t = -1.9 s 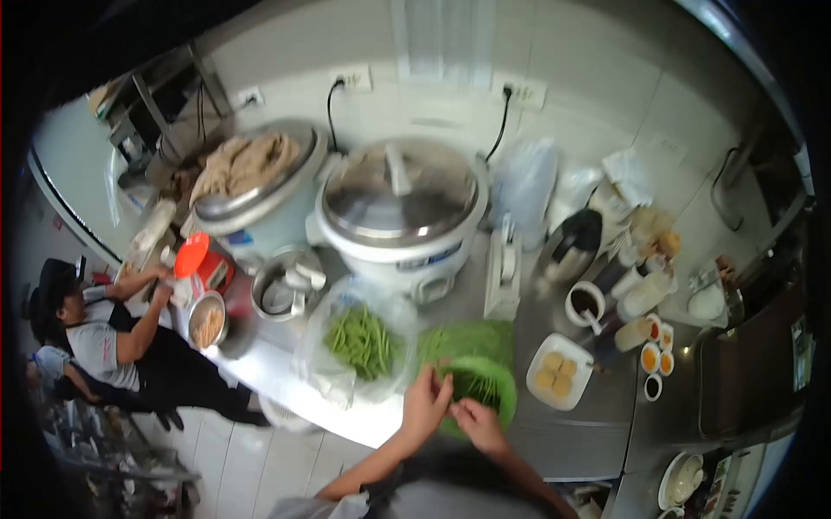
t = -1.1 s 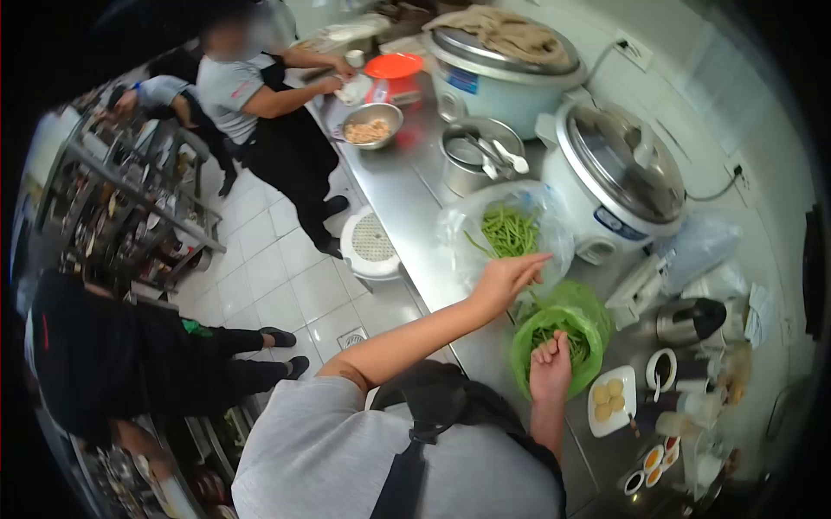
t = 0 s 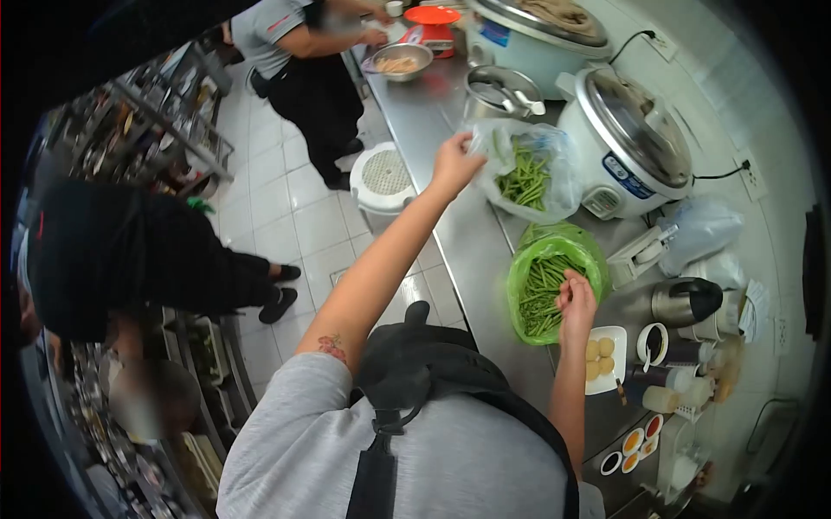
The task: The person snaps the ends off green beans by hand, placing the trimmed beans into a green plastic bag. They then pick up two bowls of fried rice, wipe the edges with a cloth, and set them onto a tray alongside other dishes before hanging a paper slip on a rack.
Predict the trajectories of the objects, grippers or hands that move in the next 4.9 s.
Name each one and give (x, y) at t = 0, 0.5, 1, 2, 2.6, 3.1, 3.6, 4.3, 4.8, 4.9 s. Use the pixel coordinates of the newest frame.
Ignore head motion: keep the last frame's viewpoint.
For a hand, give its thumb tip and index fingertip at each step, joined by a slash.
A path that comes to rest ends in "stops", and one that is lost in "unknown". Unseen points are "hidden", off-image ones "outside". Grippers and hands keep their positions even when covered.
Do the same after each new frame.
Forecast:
left hand: (488, 164)/(463, 131) (387, 352)/(385, 337) (346, 410)/(347, 395) (345, 399)/(344, 383) (377, 397)/(376, 393) (357, 368)/(356, 371) (354, 450)/(359, 452) (319, 448)/(323, 447) (208, 488)/(213, 487) (195, 495)/(198, 495)
right hand: (571, 282)/(566, 274) (511, 204)/(507, 207) (492, 173)/(494, 156) (532, 187)/(530, 171) (331, 373)/(313, 381) (360, 371)/(348, 379) (395, 373)/(408, 369) (326, 394)/(331, 392) (310, 373)/(316, 366) (240, 390)/(254, 388)

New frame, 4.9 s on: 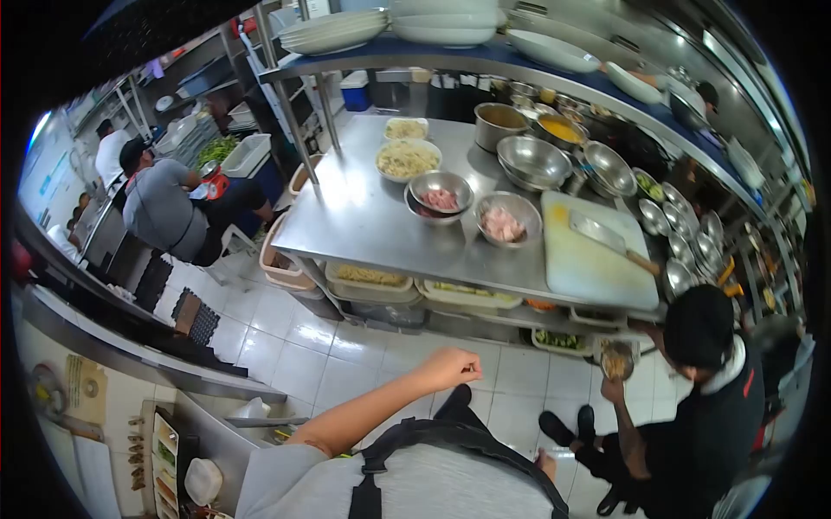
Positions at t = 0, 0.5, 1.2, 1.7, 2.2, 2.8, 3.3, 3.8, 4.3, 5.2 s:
small square white bowl of fried rice: (406, 128) (406, 128) (400, 136) (395, 142) (441, 166) outside outside outside outside outside
large round white bowl of fried rice: (408, 160) (408, 160) (401, 159) (431, 126) (528, 363) outside outside outside outside outside
left hand: (481, 376)/(476, 370) (340, 201)/(346, 192) (388, 139)/(391, 144) (382, 137)/(387, 144) (400, 184)/(419, 177) outside outside outside outside unknown
right hand: (542, 446)/(535, 460) (474, 162)/(465, 165) (433, 163)/(432, 165) (455, 159)/(459, 158) (501, 419)/(524, 413) outside outside outside outside outside

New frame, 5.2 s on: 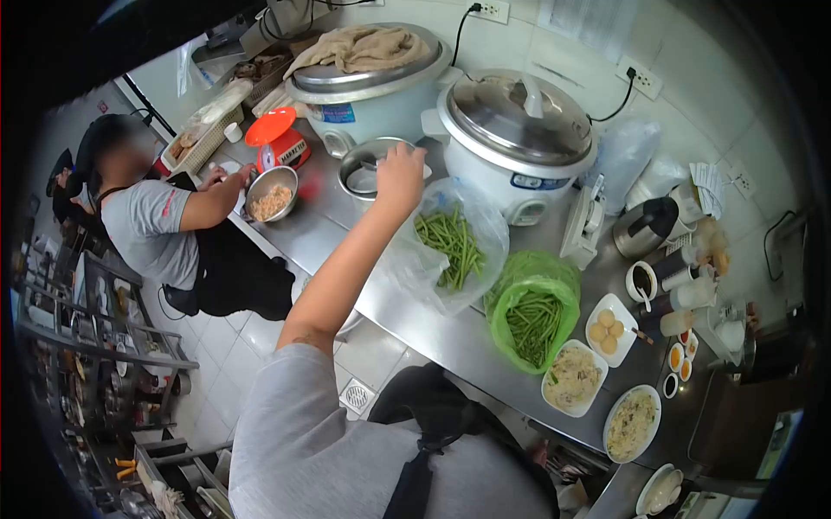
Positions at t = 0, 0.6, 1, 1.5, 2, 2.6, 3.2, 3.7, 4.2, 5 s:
white plastic rice paddle: hidden (371, 162) (349, 186) (332, 201) (345, 402) (424, 449) (495, 438) (460, 463) (448, 490) (638, 420)
left hand: (420, 164)/(416, 160) (348, 147)/(348, 146) (319, 207)/(303, 208) (319, 233)/(304, 232) (389, 453)/(400, 435) (415, 498)/(410, 487) (403, 514)/(398, 516) (416, 513)/(420, 504) outside/(414, 517) (531, 424)/(532, 413)
right hand: (541, 446)/(533, 444) (545, 434)/(539, 432) (544, 434)/(539, 432) (508, 412)/(508, 408) (463, 435)/(450, 426) (447, 464)/(451, 460) (493, 457)/(499, 456) (464, 476)/(467, 476) (456, 495)/(446, 492) (651, 448)/(657, 434)

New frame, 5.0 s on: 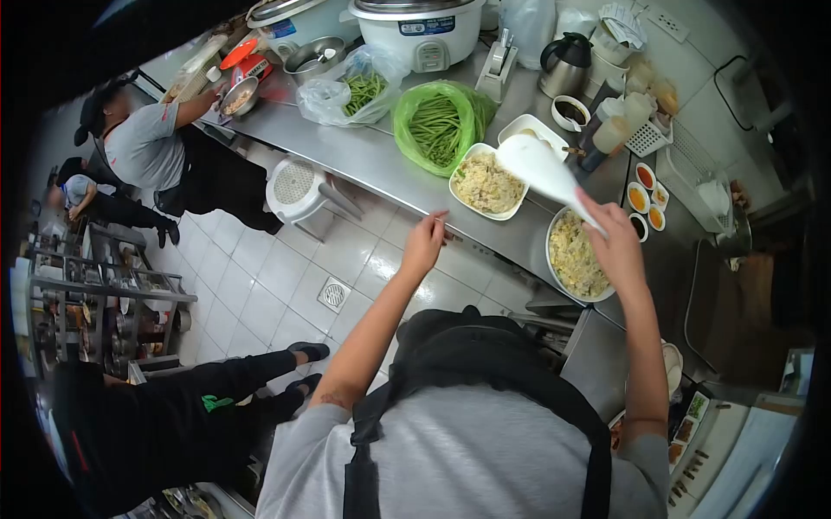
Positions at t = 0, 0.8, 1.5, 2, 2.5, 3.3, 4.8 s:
small square white bowl of fried rice: (488, 183) (492, 192) (493, 197) (496, 198) (496, 205) (496, 208) (495, 198)
white plastic rice paddle: (545, 175) (498, 174) (522, 184) (518, 185) (552, 186) (524, 200) (522, 212)
left hand: (442, 222)/(447, 216) (456, 190)/(459, 175) (458, 208)/(466, 203) (483, 225)/(490, 228) (461, 190)/(467, 195) (462, 194)/(470, 196) (478, 222)/(486, 236)
right hand: (590, 229)/(581, 194) (548, 201)/(527, 175) (553, 224)/(543, 195) (547, 229)/(540, 199) (575, 231)/(572, 204) (543, 257)/(541, 218) (527, 265)/(537, 234)

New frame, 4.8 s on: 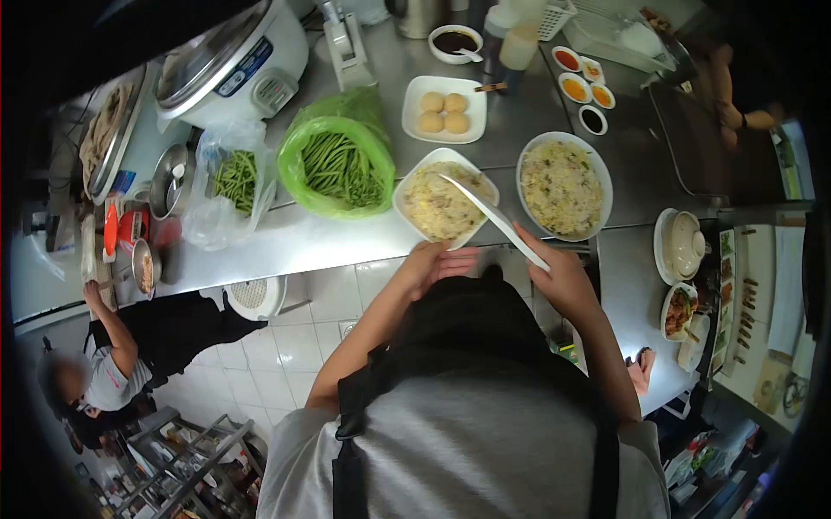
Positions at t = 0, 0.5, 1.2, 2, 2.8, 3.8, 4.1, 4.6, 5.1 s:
white plastic rice paddle: (491, 215) (570, 175) (595, 171) (596, 193) (578, 182) (146, 198) (164, 186) (175, 175) (175, 175)
left hand: (447, 240)/(463, 242) (522, 225)/(516, 223) (551, 152)/(541, 144) (532, 201)/(530, 203) (527, 240)/(525, 228) (158, 230)/(176, 218) (152, 190)/(159, 189) (412, 252)/(419, 247) (453, 237)/(451, 208)
right hand: (530, 270)/(521, 229) (615, 222)/(611, 196) (638, 207)/(630, 191) (616, 240)/(613, 222) (612, 239)/(606, 219) (315, 302)/(306, 240) (345, 296)/(350, 240) (477, 284)/(486, 282) (638, 363)/(649, 365)

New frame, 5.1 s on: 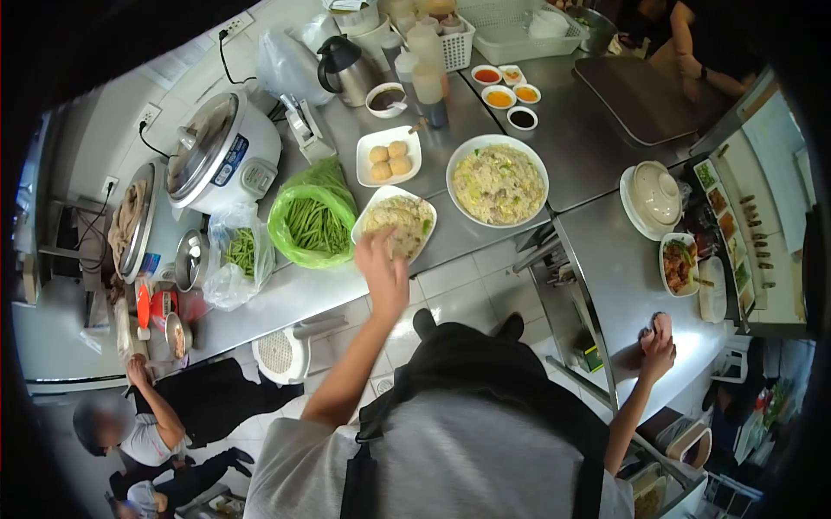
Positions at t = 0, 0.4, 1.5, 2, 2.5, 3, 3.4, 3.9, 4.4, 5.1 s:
small square white bowl of fried rice: (396, 223) (405, 230) (399, 228) (380, 253) (351, 288) (453, 246) (609, 280) (638, 272) (634, 152) (624, 68)
pink cloth: (656, 332) (631, 309) (441, 140) (418, 179) (411, 225) (514, 291) (637, 239) (641, 323) (606, 323) (606, 323)
white dish of stir-fried meat and vegetables: (679, 265) (679, 265) (679, 265) (679, 265) (679, 265) (679, 265) (679, 265) (679, 265) (679, 265) (723, 221)
left hand: (396, 251)/(387, 227) (425, 212)/(421, 202) (360, 247)/(353, 239) (338, 269)/(341, 247) (304, 306)/(303, 282) (397, 252)/(409, 226) (567, 264)/(584, 235) (616, 266)/(623, 238) (619, 150)/(615, 137) (620, 71)/(608, 68)
right hand: (656, 333)/(669, 332) (639, 318)/(645, 314) (440, 142)/(439, 121) (407, 186)/(404, 180) (410, 215)/(399, 211) (520, 295)/(511, 275) (640, 261)/(628, 249) (665, 297)/(654, 280) (668, 307)/(672, 302) (732, 243)/(727, 241)

